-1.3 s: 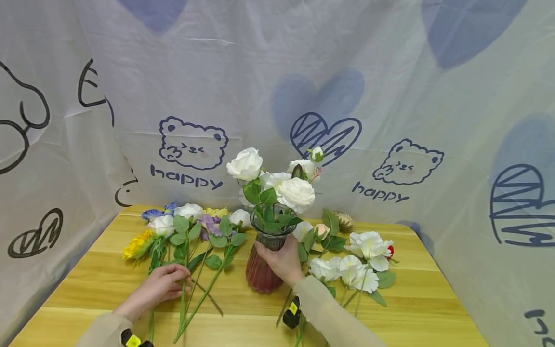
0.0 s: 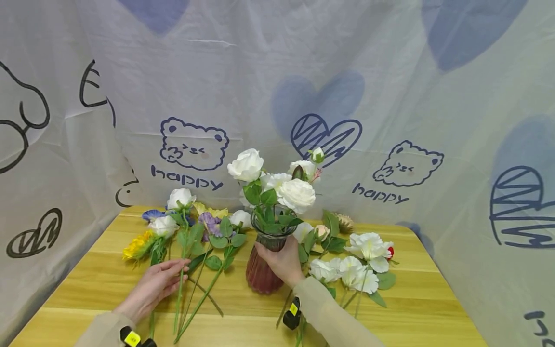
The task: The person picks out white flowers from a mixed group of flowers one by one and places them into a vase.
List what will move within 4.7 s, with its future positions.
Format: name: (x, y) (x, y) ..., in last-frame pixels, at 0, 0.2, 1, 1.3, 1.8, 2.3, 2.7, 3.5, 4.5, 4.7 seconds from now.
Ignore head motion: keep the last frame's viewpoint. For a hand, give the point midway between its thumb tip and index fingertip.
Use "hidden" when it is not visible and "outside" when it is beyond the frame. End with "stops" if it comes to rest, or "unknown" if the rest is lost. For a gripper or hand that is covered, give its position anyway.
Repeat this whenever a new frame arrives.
white rose with light green leaves: (186, 229) (183, 226) (186, 204) (193, 190) (209, 172) (212, 151) (219, 127) (232, 97) (244, 141) (243, 148)
left hand: (191, 256) (190, 254) (192, 240) (195, 233) (206, 224) (218, 205) (232, 187) (250, 165) (261, 191) (261, 196)

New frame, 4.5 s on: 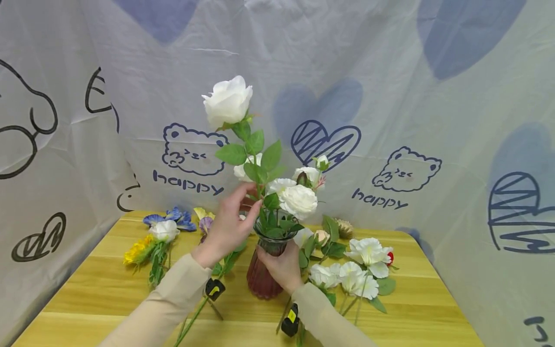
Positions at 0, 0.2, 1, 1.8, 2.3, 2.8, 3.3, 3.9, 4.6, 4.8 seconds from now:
white rose with light green leaves: (245, 146) (244, 152) (240, 166) (246, 177) (258, 187) (258, 188) (255, 191) (250, 183) stops
left hand: (262, 195) (261, 200) (258, 208) (255, 204) (261, 204) (261, 204) (258, 210) stops

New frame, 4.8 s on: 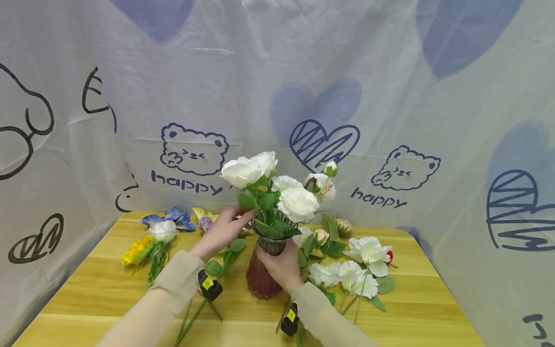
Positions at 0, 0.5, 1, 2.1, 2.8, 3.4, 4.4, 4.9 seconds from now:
left hand: (255, 209) (237, 217) (206, 226) (175, 258) (168, 290) (170, 283) (173, 277) (172, 275)

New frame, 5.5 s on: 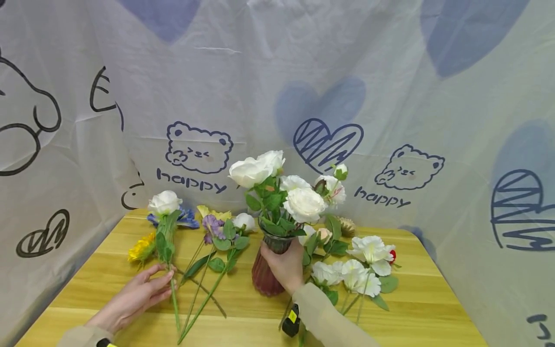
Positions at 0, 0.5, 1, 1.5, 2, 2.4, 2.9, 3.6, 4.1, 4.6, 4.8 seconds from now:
large open white rose: (166, 232) (175, 213) (183, 183) (204, 157) (224, 141) (235, 134) (251, 150) (265, 154) (271, 162) (260, 168) (261, 176)
left hand: (180, 266) (190, 254) (196, 233) (225, 207) (246, 190) (254, 183) (262, 195) (265, 199) (265, 199) (265, 207) (263, 205)

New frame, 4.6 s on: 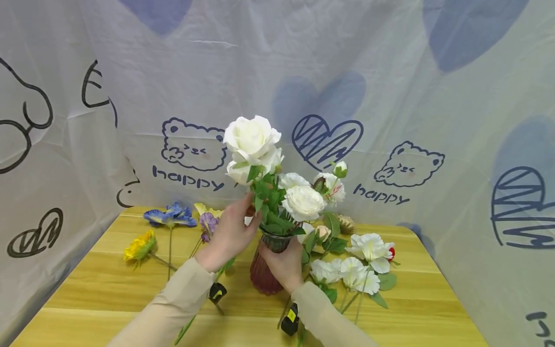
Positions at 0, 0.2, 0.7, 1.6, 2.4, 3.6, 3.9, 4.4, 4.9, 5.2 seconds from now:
large open white rose: (258, 166) (258, 173) (245, 189) (249, 180) (242, 189) (253, 175) (256, 175) (264, 189) stops
left hand: (263, 205) (261, 203) (264, 207) (264, 207) (261, 197) (263, 186) (266, 188) (271, 196) (270, 201) (258, 208)

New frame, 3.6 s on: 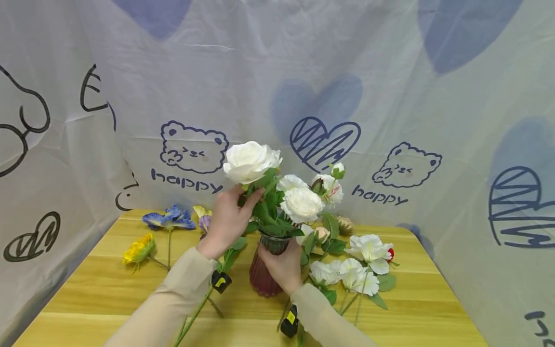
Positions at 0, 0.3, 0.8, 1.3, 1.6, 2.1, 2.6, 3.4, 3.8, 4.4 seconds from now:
large open white rose: (251, 177) (254, 177) (262, 191) stops
left hand: (261, 188) (265, 190) (270, 198) (268, 202) (256, 210) (224, 217) (211, 239) (226, 274) (229, 277) (229, 279)

